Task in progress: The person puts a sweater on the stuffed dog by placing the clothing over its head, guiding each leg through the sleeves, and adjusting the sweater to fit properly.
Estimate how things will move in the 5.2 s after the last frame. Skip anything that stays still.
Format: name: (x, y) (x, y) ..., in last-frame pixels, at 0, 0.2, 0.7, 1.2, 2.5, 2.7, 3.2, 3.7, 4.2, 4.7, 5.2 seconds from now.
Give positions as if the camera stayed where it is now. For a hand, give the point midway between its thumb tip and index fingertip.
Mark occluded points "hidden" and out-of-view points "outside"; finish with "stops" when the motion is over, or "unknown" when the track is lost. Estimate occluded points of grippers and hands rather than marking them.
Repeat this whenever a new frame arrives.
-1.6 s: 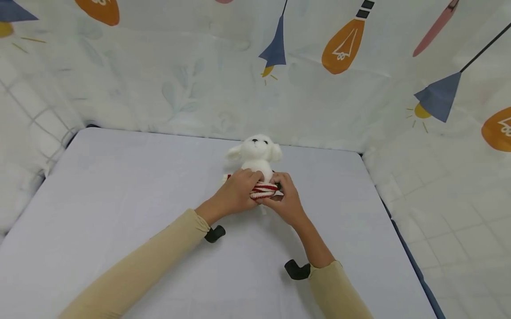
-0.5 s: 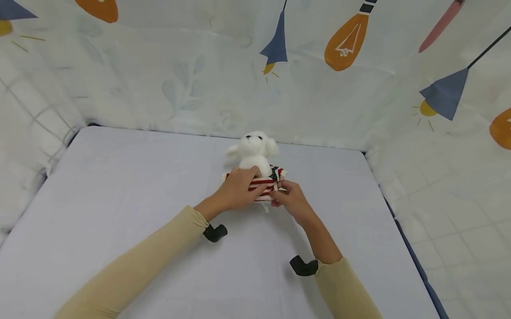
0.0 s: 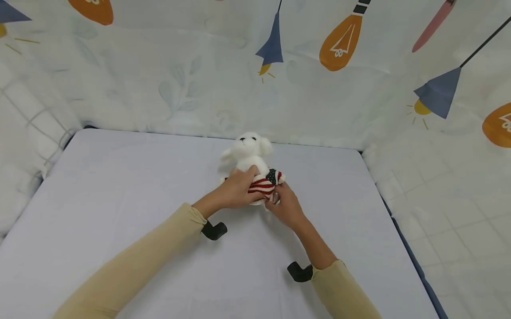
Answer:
red and white striped sweater: (262, 184) (262, 186) (265, 187) (264, 187) (260, 186) (259, 188) (254, 187) stops
left hand: (253, 189) (253, 191) (258, 194) (256, 198) (251, 194) (246, 194) (238, 192) (244, 185) (250, 188) (252, 194) (246, 187)
right hand: (257, 197) (258, 204) (253, 215) (277, 184) (263, 186) (260, 192) (257, 194) (255, 195) (254, 195) (255, 193) (260, 180)

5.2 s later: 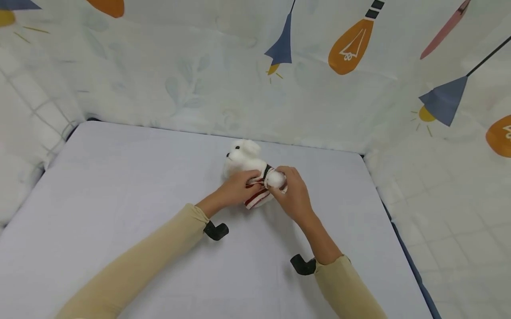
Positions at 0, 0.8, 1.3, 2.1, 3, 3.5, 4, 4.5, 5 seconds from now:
white stuffed dog: (254, 170) (265, 173) (266, 173) (259, 188) (263, 203) (261, 191) (264, 192) (261, 197) (261, 196)
red and white striped sweater: (260, 191) (266, 185) (265, 168) (256, 173) (257, 188) (261, 183) (265, 180) (263, 184) (262, 184)
left hand: (251, 187) (247, 178) (243, 167) (237, 167) (240, 179) (245, 166) (249, 163) (249, 168) (247, 167)
right hand: (266, 180) (283, 174) (282, 175) (260, 169) (262, 187) (261, 179) (266, 177) (264, 179) (262, 182)

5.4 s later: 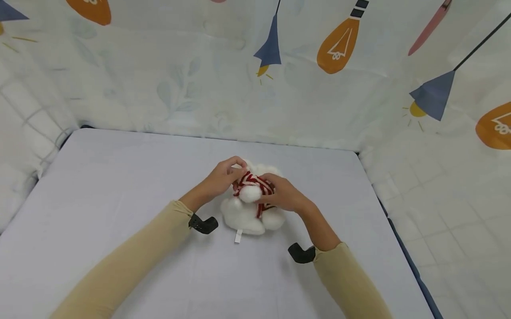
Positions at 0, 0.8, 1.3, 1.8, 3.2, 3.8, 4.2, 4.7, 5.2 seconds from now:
white stuffed dog: (252, 200) (245, 206) (246, 207) (247, 191) (235, 178) (243, 181) (244, 180) (249, 176) (259, 168)
red and white striped sweater: (254, 183) (247, 190) (251, 197) (252, 191) (236, 167) (243, 170) (248, 173) (246, 170) (266, 177)
left hand: (238, 170) (232, 178) (236, 185) (234, 178) (219, 170) (218, 172) (239, 174) (242, 185) (243, 177)
right hand: (246, 194) (243, 195) (241, 194) (255, 192) (237, 180) (257, 175) (246, 171) (252, 166) (229, 183)

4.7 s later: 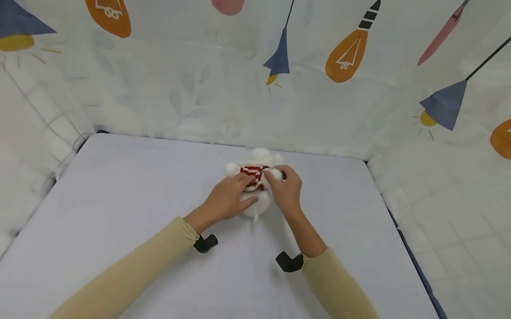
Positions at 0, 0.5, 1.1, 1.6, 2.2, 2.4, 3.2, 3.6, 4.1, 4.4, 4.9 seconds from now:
white stuffed dog: (256, 182) (267, 173) (261, 188) (249, 189) (252, 185) (253, 185) (255, 190) (255, 193) (253, 189) (251, 186) (249, 185)
red and white striped sweater: (253, 175) (273, 183) (260, 198) (251, 197) (250, 191) (250, 192) (254, 202) (255, 209) (254, 203) (253, 198) (252, 196)
left hand: (250, 190) (250, 182) (240, 189) (228, 193) (224, 191) (235, 206) (237, 219) (233, 223) (236, 224) (241, 219) (247, 216)
right hand: (259, 172) (237, 188) (219, 217) (238, 211) (253, 203) (253, 205) (257, 217) (256, 222) (255, 219) (262, 191) (252, 168)

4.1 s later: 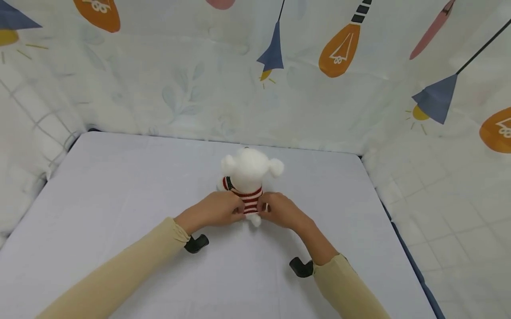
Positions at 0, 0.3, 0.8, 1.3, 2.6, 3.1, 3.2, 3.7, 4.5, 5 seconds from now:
white stuffed dog: (248, 186) (246, 183) (244, 182) (255, 175) (260, 174) (261, 185) (261, 185) (256, 185) (257, 183) (260, 181)
red and white striped sweater: (249, 199) (248, 195) (247, 192) (249, 187) (256, 183) (258, 194) (258, 194) (253, 194) (254, 190) (258, 192)
left hand: (232, 221) (237, 215) (243, 212) (221, 190) (238, 193) (238, 198) (238, 200) (228, 209) (249, 216) (248, 212)
right hand: (251, 215) (257, 188) (247, 165) (268, 179) (262, 157) (264, 166) (263, 165) (260, 162) (259, 162) (264, 165)

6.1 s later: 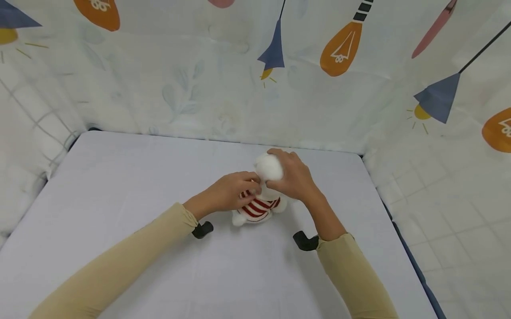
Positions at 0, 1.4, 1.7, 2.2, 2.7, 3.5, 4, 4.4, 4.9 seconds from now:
white stuffed dog: (261, 190) (261, 191) (261, 190) (260, 194) (261, 193) (264, 200) (260, 173) (259, 168) (258, 166)
red and white striped sweater: (258, 205) (259, 203) (259, 203) (263, 207) (265, 207) (261, 213) (257, 186) (259, 181) (258, 178)
left hand: (248, 197) (236, 216) (238, 216) (232, 186) (235, 196) (243, 202) (233, 188) stops
right hand: (260, 168) (259, 171) (261, 171) (258, 177) (253, 166) (272, 171) (270, 162) (259, 176) (256, 178)

